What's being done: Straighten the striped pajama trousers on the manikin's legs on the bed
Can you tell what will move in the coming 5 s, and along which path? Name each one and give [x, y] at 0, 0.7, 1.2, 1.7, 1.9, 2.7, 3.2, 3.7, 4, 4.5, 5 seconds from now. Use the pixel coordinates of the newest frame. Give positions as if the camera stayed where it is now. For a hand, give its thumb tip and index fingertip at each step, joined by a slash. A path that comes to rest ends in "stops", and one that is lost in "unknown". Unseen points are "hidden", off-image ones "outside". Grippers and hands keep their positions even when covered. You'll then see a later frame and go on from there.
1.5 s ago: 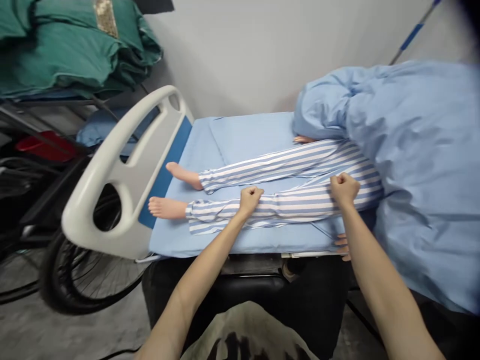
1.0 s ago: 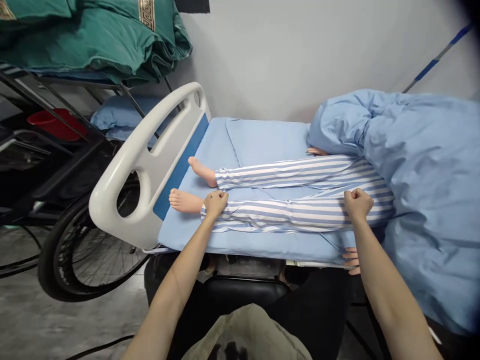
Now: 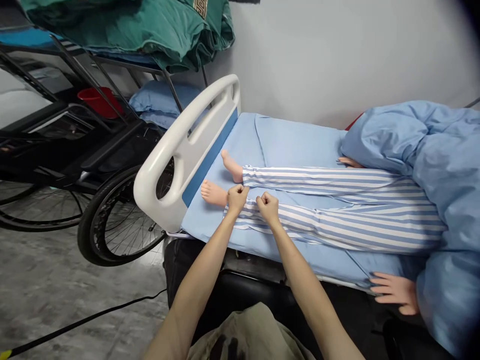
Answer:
left hand: [247, 186]/[241, 195] [265, 187]/[260, 194] [295, 200]/[289, 204] [324, 200]/[318, 205] [327, 206]/[321, 211] [326, 210]/[319, 215] [263, 195]/[256, 200] [250, 192]/[244, 198] [258, 188]/[253, 195] [279, 191]/[278, 198] [304, 195]/[303, 202]
right hand: [260, 197]/[266, 204] [307, 200]/[313, 208] [337, 200]/[344, 207] [341, 204]/[348, 211] [353, 200]/[358, 208] [386, 211]/[392, 217] [357, 204]/[362, 208] [258, 191]/[264, 197] [268, 185]/[273, 193] [298, 192]/[303, 199] [317, 200]/[321, 209]

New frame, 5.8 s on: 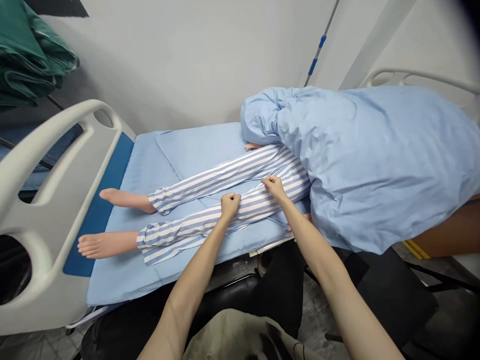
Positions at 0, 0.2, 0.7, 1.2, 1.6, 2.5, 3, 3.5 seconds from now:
left hand: [237, 194]/[232, 201] [239, 194]/[234, 201] [272, 185]/[267, 192] [240, 201]/[238, 211] [151, 244]/[151, 257] [149, 267]/[141, 263] [128, 273]/[127, 268] [135, 262]/[139, 259]
right hand: [263, 178]/[270, 183] [276, 170]/[283, 176] [281, 176]/[286, 181] [281, 178]/[285, 182] [276, 181]/[280, 185] [230, 240]/[230, 245] [229, 240]/[230, 245] [168, 226]/[166, 223]

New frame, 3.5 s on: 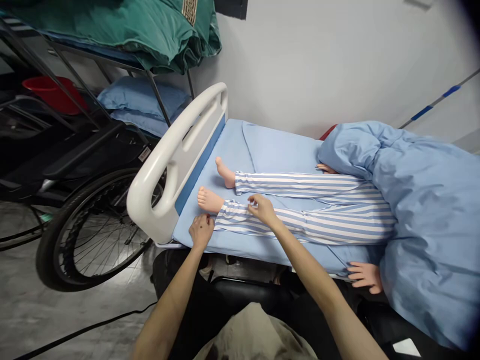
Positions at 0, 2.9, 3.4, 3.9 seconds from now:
striped pajama trousers: [311, 224] hidden [320, 188] [324, 185]
manikin leg: [226, 174] hidden [228, 170] [233, 156]

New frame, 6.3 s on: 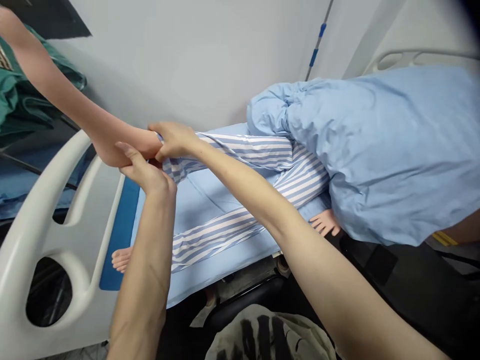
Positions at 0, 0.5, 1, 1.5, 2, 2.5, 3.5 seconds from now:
striped pajama trousers: [263, 155] [235, 135] [265, 186] [270, 203] [267, 207] stops
manikin leg: [105, 130] [112, 11] [143, 198] [158, 212] stops
manikin leg: [123, 260] [123, 260] [123, 260] [123, 260] [123, 260] [123, 260] [140, 264]
right hand: [160, 155]/[155, 137] [168, 84]/[159, 65] [173, 203]/[171, 192] [184, 209]/[182, 203] [180, 208]/[177, 201] [165, 248]/[164, 236] [178, 256]/[172, 243]

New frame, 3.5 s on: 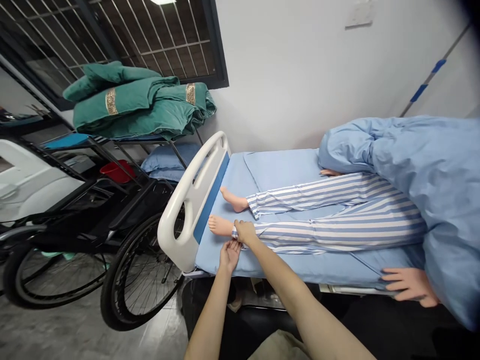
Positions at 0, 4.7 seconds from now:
striped pajama trousers: [323, 232] [319, 220]
manikin leg: [222, 226] [221, 211]
left hand: [231, 242]/[231, 239] [226, 231]/[229, 224]
right hand: [239, 237]/[237, 225] [234, 224]/[234, 212]

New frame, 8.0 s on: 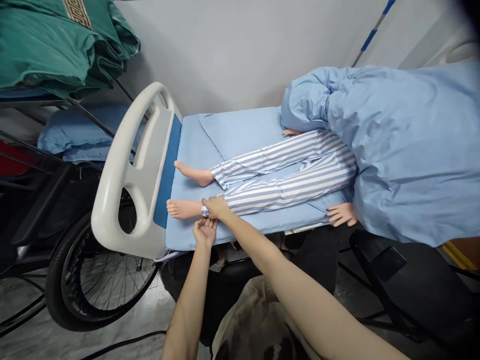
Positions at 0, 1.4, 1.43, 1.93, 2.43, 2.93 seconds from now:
left hand: [203, 221]/[204, 220] [211, 234]/[210, 234] [210, 233]/[209, 233] [205, 213]/[205, 216] [197, 219]/[195, 219] [216, 223]/[213, 221]
right hand: [205, 215]/[205, 204] [265, 236]/[264, 215] stops

